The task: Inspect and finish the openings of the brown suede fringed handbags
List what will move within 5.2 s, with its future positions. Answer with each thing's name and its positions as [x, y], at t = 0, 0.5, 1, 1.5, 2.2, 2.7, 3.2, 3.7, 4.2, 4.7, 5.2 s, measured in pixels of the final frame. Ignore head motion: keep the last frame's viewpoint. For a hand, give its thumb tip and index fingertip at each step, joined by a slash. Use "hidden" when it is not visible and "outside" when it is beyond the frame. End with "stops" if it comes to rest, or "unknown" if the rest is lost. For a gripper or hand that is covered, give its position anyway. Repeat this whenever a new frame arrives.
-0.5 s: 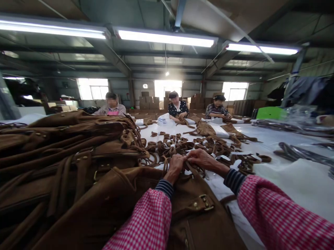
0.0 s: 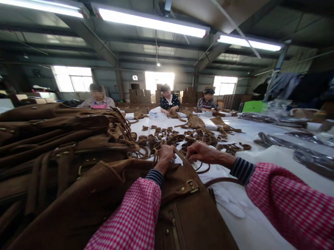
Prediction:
brown suede handbag with brass buckles: [164, 208] [156, 231] [164, 230] outside [158, 238] [138, 215] [140, 209] [136, 222] [130, 218] [136, 224] outside
left hand: [176, 147]/[174, 149] [175, 147]/[173, 149] [205, 149]/[203, 146] outside [213, 248]/outside [210, 231]/[219, 247] [218, 241]/[223, 243] outside outside outside outside
right hand: [190, 159]/[189, 161] [233, 234]/[229, 235] [220, 212]/[216, 216] [236, 199]/[232, 201] outside outside outside [232, 244]/outside outside [237, 209]/[238, 216] outside

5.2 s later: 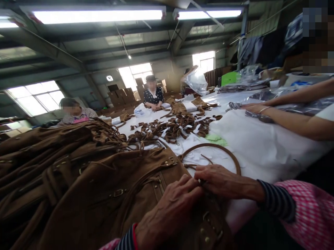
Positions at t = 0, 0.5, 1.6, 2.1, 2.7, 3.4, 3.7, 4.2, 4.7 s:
brown suede handbag with brass buckles: [141, 201] [147, 191] [146, 198] [154, 203] [154, 196] [154, 185] [155, 189] [154, 192] [152, 190]
left hand: [197, 202]/[205, 200] [203, 205]/[211, 195] [202, 217]/[207, 215] [177, 158]/[177, 157] [177, 162]/[177, 161] [174, 162]/[175, 162] [175, 161]/[176, 159] [172, 165]/[171, 162] [160, 166]/[154, 164]
right hand: [205, 186]/[202, 188] [204, 186]/[202, 187] [192, 169]/[192, 172] [189, 161]/[187, 162] [187, 163]/[183, 163] [186, 163]/[181, 165] [184, 161]/[181, 163] [179, 154]/[178, 156] [171, 152]/[171, 153]

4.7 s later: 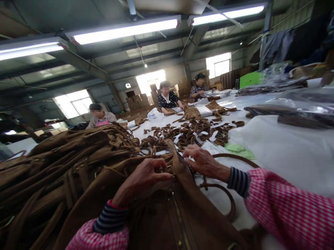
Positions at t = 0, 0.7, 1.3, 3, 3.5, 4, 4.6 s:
brown suede handbag with brass buckles: [164, 205] [161, 209] [155, 219] [156, 215] [154, 219] [147, 206] [149, 216]
left hand: [174, 177]/[166, 174] [187, 201]/[176, 191] [190, 211]/[180, 192] [188, 224]/[170, 212] [183, 222]/[172, 213] [183, 223]/[168, 212] [182, 224]/[173, 216]
right hand: [185, 161]/[185, 162] [189, 183]/[194, 188] [178, 173]/[180, 180] [183, 183]/[169, 184] [176, 191]/[174, 190] [172, 192]/[171, 194] [168, 192]/[166, 192]

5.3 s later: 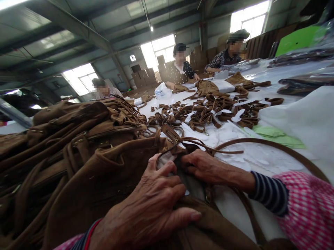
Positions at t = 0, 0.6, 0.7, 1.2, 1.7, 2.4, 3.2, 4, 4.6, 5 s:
brown suede handbag with brass buckles: [154, 205] [159, 204] [159, 204] [157, 205] [157, 223] [158, 215] [159, 219] [155, 221] [153, 215] [156, 220]
left hand: [197, 219]/[180, 207] [202, 200]/[190, 187] [200, 201]/[189, 187] [197, 204]/[180, 195] [196, 205]/[180, 191] [195, 203]/[181, 193] [190, 214]/[179, 208] [192, 212]/[179, 203] [183, 206]/[182, 194] [198, 231]/[200, 197]
right hand: [190, 171]/[185, 175] [198, 190]/[200, 188] [198, 191]/[199, 189] [202, 179]/[198, 187] [196, 191]/[193, 191] [196, 193]/[190, 193] [198, 190]/[197, 195] [195, 197]/[199, 200] [185, 168]/[182, 171] [227, 166]/[224, 168]

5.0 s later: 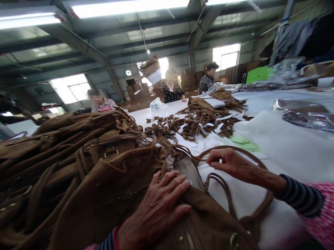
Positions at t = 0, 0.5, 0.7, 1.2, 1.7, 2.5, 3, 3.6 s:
brown suede handbag with brass buckles: [159, 205] [168, 213] [157, 206] [156, 205] [167, 184] [168, 188] [170, 193] [167, 200]
left hand: [190, 209]/[191, 186] [198, 179]/[204, 174] [235, 233]/[219, 210] [196, 175]/[191, 179] [171, 132]/[169, 134] [174, 138]/[171, 135] [174, 138]/[171, 135] [219, 188]/[216, 182]
right hand: [210, 164]/[208, 166] [220, 188]/[219, 189] [223, 188]/[227, 194] [210, 170]/[209, 171] [180, 141]/[176, 142] [215, 165]/[212, 165] [224, 174]/[224, 178] [224, 187]/[221, 186]

